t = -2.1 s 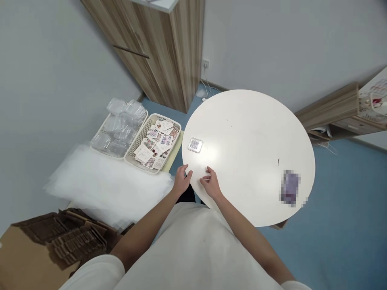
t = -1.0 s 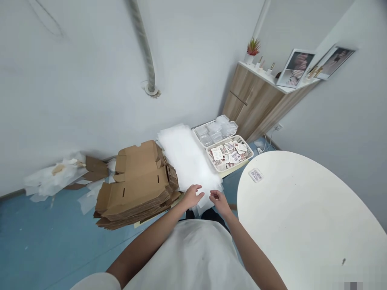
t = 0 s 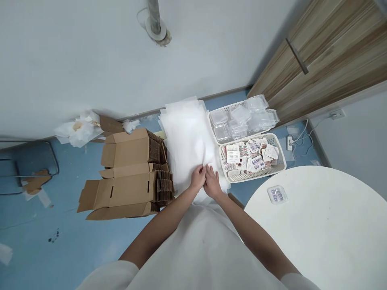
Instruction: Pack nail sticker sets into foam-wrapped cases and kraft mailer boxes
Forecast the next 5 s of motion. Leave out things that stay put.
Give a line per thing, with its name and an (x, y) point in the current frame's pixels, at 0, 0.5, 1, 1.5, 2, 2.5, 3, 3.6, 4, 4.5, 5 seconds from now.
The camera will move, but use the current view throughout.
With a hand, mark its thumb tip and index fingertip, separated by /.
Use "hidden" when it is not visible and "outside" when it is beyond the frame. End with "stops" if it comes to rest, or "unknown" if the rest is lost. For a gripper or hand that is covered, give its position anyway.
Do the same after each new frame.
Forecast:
thin white foam sheet: (190, 145) (192, 147) (191, 151) (191, 152) (189, 158) (202, 178) (230, 211) (278, 267) (280, 264) (285, 259) (288, 259)
left hand: (205, 169)/(208, 168) (201, 168)/(204, 171) (204, 171)/(203, 168) (202, 170)/(205, 171) (214, 190)/(213, 169) (209, 206)/(203, 180) (228, 213)/(219, 191) (275, 246)/(276, 233) (274, 251)/(280, 244) (269, 248)/(280, 242) (258, 261)/(270, 258)
right hand: (206, 181)/(202, 168) (206, 174)/(204, 168) (208, 168)/(210, 164) (205, 178)/(202, 168) (203, 174)/(207, 165) (224, 187)/(221, 184) (272, 237)/(272, 231) outside outside outside/(286, 289) (264, 285)/(272, 278)

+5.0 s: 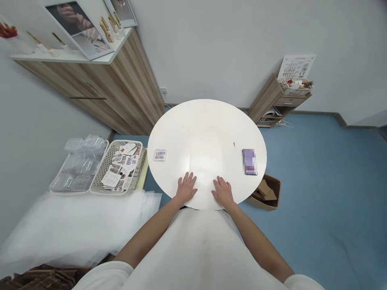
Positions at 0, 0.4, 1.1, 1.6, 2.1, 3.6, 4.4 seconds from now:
small clear plastic case of nail stickers: (160, 155) (160, 155) (160, 155) (160, 155) (184, 164) (207, 180) (207, 180)
left hand: (196, 189)/(198, 179) (197, 187)/(199, 177) (167, 171)/(159, 162) (159, 162)/(156, 158) (182, 174)/(180, 167) (198, 199)/(199, 191) (191, 183)/(192, 186)
right hand: (214, 191)/(213, 182) (216, 189)/(214, 179) (189, 177)/(188, 167) (158, 167)/(166, 156) (186, 180)/(190, 167) (212, 192)/(210, 194) (220, 183)/(221, 189)

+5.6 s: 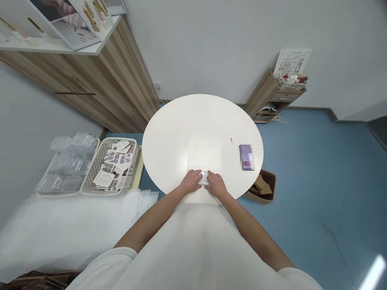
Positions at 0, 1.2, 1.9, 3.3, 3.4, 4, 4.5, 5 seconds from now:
small clear plastic case of nail stickers: (204, 178) (200, 182) (201, 181) (203, 172) (203, 170) (202, 168) hidden hidden
thin white foam sheet: (204, 163) (201, 171) (201, 170) (201, 166) (201, 167) (199, 167) (201, 167) (204, 174)
left hand: (200, 188)/(202, 179) (193, 179)/(192, 179) (188, 178)/(187, 177) (191, 172)/(188, 176) (189, 171)/(184, 175) (188, 171)/(186, 166) (201, 181)/(204, 172) (203, 190)/(207, 180)
right hand: (206, 187)/(206, 181) (208, 179)/(207, 177) (215, 177)/(212, 173) (209, 170)/(208, 170) (210, 168)/(209, 168) (213, 168)/(214, 163) (212, 172)/(214, 169) (215, 181)/(216, 181)

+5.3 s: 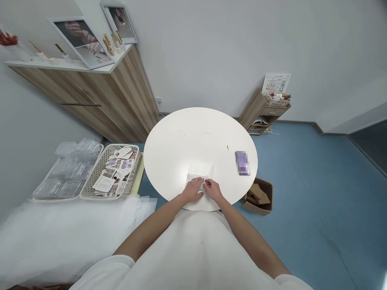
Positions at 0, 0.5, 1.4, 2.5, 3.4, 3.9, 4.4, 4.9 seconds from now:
left hand: (202, 193)/(205, 181) (199, 200)/(206, 188) (189, 184)/(185, 186) (198, 194)/(200, 193) (197, 192)/(199, 183) (198, 193)/(199, 183) (201, 189)/(200, 181) (197, 180)/(194, 177)
right hand: (206, 184)/(205, 182) (210, 185)/(208, 179) (204, 191)/(202, 179) (201, 190)/(200, 181) (201, 192)/(200, 180) (201, 197)/(196, 185) (202, 189)/(203, 188) (205, 175)/(203, 172)

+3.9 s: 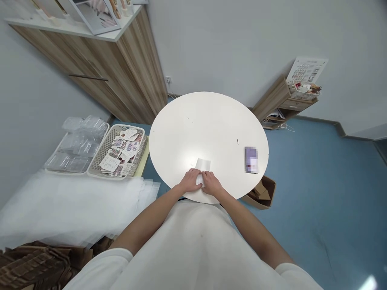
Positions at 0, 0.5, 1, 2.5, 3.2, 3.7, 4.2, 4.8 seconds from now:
thin white foam sheet: (201, 172) (204, 172) (205, 171) (173, 156) (162, 145) stops
left hand: (201, 185)/(203, 175) (204, 182)/(204, 173) (201, 172)/(198, 168) (168, 164)/(166, 157) (157, 153)/(156, 146) (158, 162)/(155, 153) (159, 185)/(160, 178) outside
right hand: (204, 189)/(200, 177) (206, 182)/(206, 181) (210, 168)/(208, 164) (175, 164)/(177, 157) (160, 153)/(166, 145) (166, 161)/(170, 153) (163, 181)/(163, 180) (56, 268)/(54, 255)

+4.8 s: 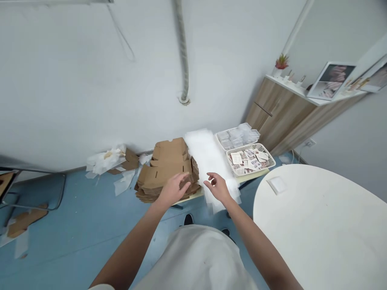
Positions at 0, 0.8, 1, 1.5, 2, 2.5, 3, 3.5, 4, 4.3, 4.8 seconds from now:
flat kraft mailer box blank: (163, 164) (166, 161) (168, 162) (166, 164) (171, 171) (238, 192) (299, 250) (306, 253) (306, 253) (302, 251) (314, 253)
left hand: (189, 183)/(189, 174) (158, 183)/(161, 186) (158, 181)/(161, 185) (153, 187)/(158, 188) (157, 192)/(159, 182) (207, 195)/(207, 184) (274, 232)/(276, 225) (279, 228)/(280, 222) (271, 250)/(284, 248) (272, 248)/(287, 250) (287, 254)/(307, 246)
right hand: (206, 181)/(206, 174) (186, 167)/(187, 158) (166, 188)/(168, 182) (188, 173)/(198, 164) (200, 178)/(201, 167) (279, 225)/(282, 210) unknown

